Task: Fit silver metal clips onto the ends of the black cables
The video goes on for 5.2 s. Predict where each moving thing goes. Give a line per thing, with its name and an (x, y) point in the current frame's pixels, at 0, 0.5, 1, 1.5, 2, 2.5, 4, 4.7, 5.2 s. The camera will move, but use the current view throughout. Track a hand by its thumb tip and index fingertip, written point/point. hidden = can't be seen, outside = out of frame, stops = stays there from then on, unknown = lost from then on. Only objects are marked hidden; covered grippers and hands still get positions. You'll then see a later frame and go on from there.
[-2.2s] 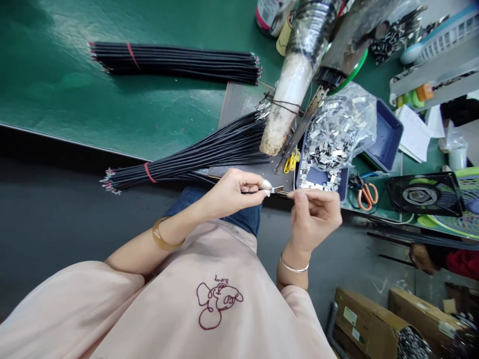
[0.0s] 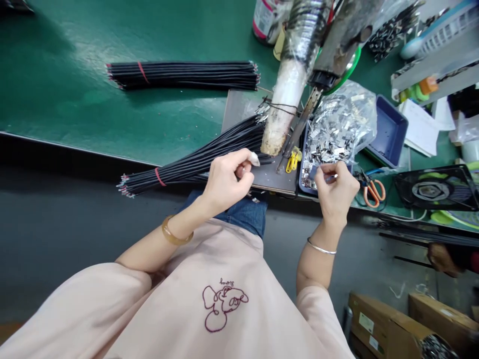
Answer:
single black cable: hidden (250, 166) (249, 180) (252, 183) (250, 180) (251, 180) (254, 173) (254, 174) (256, 179)
silver metal clip: hidden (315, 171) (302, 186) (276, 182) (275, 180) (280, 181) (279, 171) (280, 173) (280, 178)
left hand: (245, 171)/(257, 169) (255, 166)/(258, 170) (268, 186)/(271, 189) (270, 186)/(271, 190) (271, 183)/(270, 189) (271, 184)/(269, 189) (274, 176)/(274, 178) (272, 176)/(273, 179) (274, 180)/(269, 187)
right hand: (320, 172)/(321, 175) (316, 172)/(319, 176) (301, 186)/(305, 192) (278, 186)/(277, 185) (279, 188)/(277, 188) (291, 193)/(290, 190) (279, 184)/(279, 190) (280, 183)/(279, 185) (281, 186)/(281, 186)

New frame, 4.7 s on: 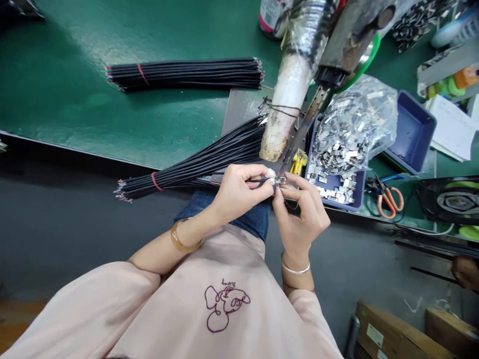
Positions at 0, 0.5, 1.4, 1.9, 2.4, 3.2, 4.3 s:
single black cable: (253, 181) (254, 185) (247, 197) (252, 187) (252, 182) (254, 197) hidden
silver metal clip: (280, 181) (281, 186) (273, 198) (281, 186) (278, 179) (282, 198) hidden
left hand: (272, 183)/(273, 186) (274, 188)/(268, 195) (271, 203)/(264, 212) (271, 189)/(270, 195) (271, 183)/(270, 188) (269, 200)/(272, 203) (270, 194)/(269, 202)
right hand: (280, 191)/(278, 194) (281, 194)/(280, 194) (276, 199)/(278, 207) (281, 194)/(280, 197) (279, 187)/(276, 189) (307, 207)/(307, 207) (310, 196)/(315, 206)

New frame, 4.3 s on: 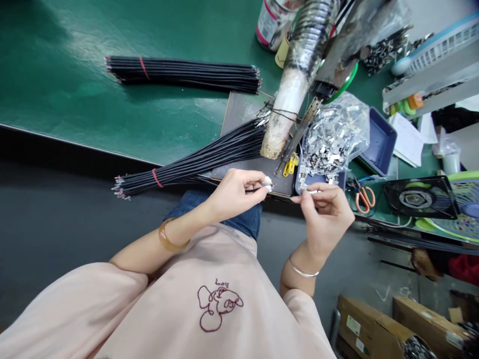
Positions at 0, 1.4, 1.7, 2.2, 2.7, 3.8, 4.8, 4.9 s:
single black cable: (250, 187) (252, 192) (250, 194) (250, 183) (250, 180) (256, 174) (255, 181) (255, 182)
silver metal clip: (311, 192) (273, 187) (272, 188) (278, 185) (276, 180) (280, 174) (278, 180) (279, 182)
left hand: (269, 189)/(268, 197) (270, 191)/(269, 195) (267, 192)/(266, 196) (274, 188)/(269, 195) (271, 184)/(269, 191) (275, 176)/(270, 182) (270, 183)/(268, 189) (271, 182)/(267, 189)
right hand: (304, 190)/(308, 199) (276, 192)/(274, 191) (274, 192)/(272, 195) (282, 199)/(283, 196) (277, 195)/(279, 196) (278, 186)/(278, 188) stops

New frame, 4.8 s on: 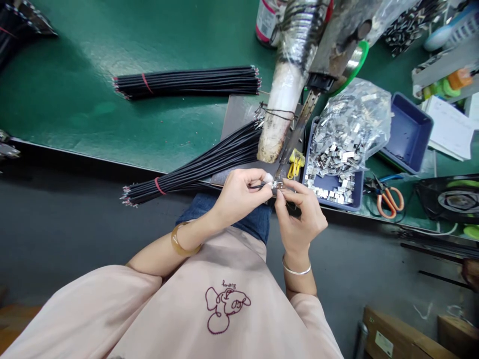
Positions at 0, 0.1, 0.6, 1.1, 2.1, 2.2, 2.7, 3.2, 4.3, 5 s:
single black cable: (254, 185) (254, 187) (247, 196) (245, 194) (248, 188) (249, 187) (249, 185) (252, 191) (253, 196) hidden
silver metal clip: (278, 184) (279, 186) (278, 199) (270, 197) (278, 186) (277, 183) (277, 179) (279, 190) (280, 198) hidden
left hand: (270, 187)/(267, 194) (270, 187)/(266, 194) (269, 198)/(260, 213) (267, 196)/(256, 211) (271, 187)/(266, 194) (270, 186)/(265, 193) (273, 182)/(268, 187) (269, 190)/(268, 196) (268, 198)/(269, 204) (253, 162)/(256, 166)
right hand: (280, 194)/(279, 196) (280, 193)/(279, 194) (285, 194)/(285, 194) (271, 199)/(270, 196) (281, 193)/(280, 196) (280, 192)/(279, 194) (278, 192)/(277, 193) (291, 199)/(292, 198) (305, 204)/(307, 202) (319, 179)/(322, 182)

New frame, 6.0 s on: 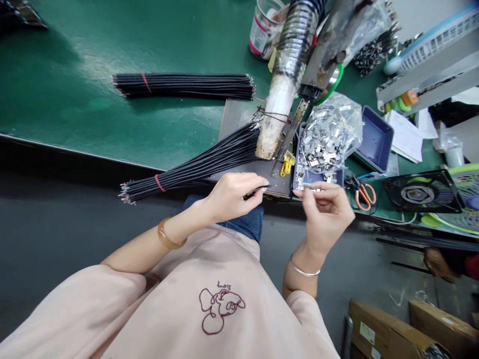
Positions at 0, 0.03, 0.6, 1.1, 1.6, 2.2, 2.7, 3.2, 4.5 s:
single black cable: (251, 190) (251, 191) (252, 183) (249, 187) (251, 189) (248, 183) (248, 180) (251, 177) (251, 190)
silver metal clip: (313, 189) (307, 190) (272, 183) (271, 184) (272, 186) (274, 184) (272, 181) (274, 176) (274, 188)
left hand: (262, 189)/(267, 189) (262, 188)/(267, 189) (272, 189)/(264, 193) (271, 189)/(267, 193) (268, 190)/(268, 195) (268, 186)/(264, 190) (270, 184)/(269, 188) (268, 179)/(266, 183) (263, 192)/(266, 196)
right hand: (306, 188)/(311, 198) (301, 189)/(306, 198) (273, 193)/(271, 194) (275, 187)/(272, 188) (274, 190)/(271, 191) (283, 192)/(285, 192) (275, 191)/(277, 193) (275, 184)/(275, 185) (280, 181)/(282, 186)

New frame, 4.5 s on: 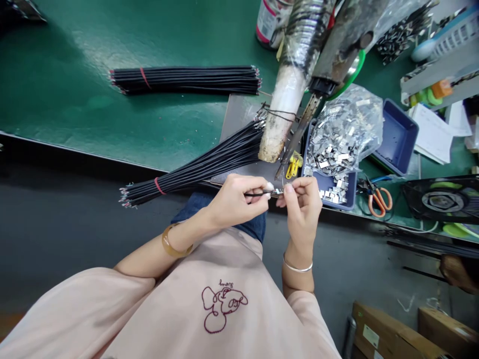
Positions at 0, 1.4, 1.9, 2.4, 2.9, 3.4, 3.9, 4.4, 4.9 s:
black cable bundle with red band: (196, 168) (196, 168) (196, 168) (196, 168) (196, 168) (196, 168) (205, 166) (242, 292) (202, 198)
single black cable: (253, 194) (251, 193) (250, 185) (251, 180) (253, 183) (250, 208) hidden hidden hidden
silver metal clip: (278, 192) (275, 188) (278, 182) (277, 179) (277, 182) (276, 207) hidden hidden hidden
left hand: (266, 198)/(269, 201) (269, 193)/(269, 200) (275, 187)/(269, 193) (273, 183)/(267, 190) (273, 188)/(265, 193) (268, 215)/(270, 209) (177, 231)/(180, 226) (173, 247)/(131, 186) (196, 269)/(189, 253)
right hand: (285, 185)/(286, 190) (277, 191)/(276, 196) (283, 195)/(284, 193) (279, 189)/(279, 189) (279, 197)/(280, 199) (320, 208)/(331, 201) (169, 186)/(152, 171) unknown

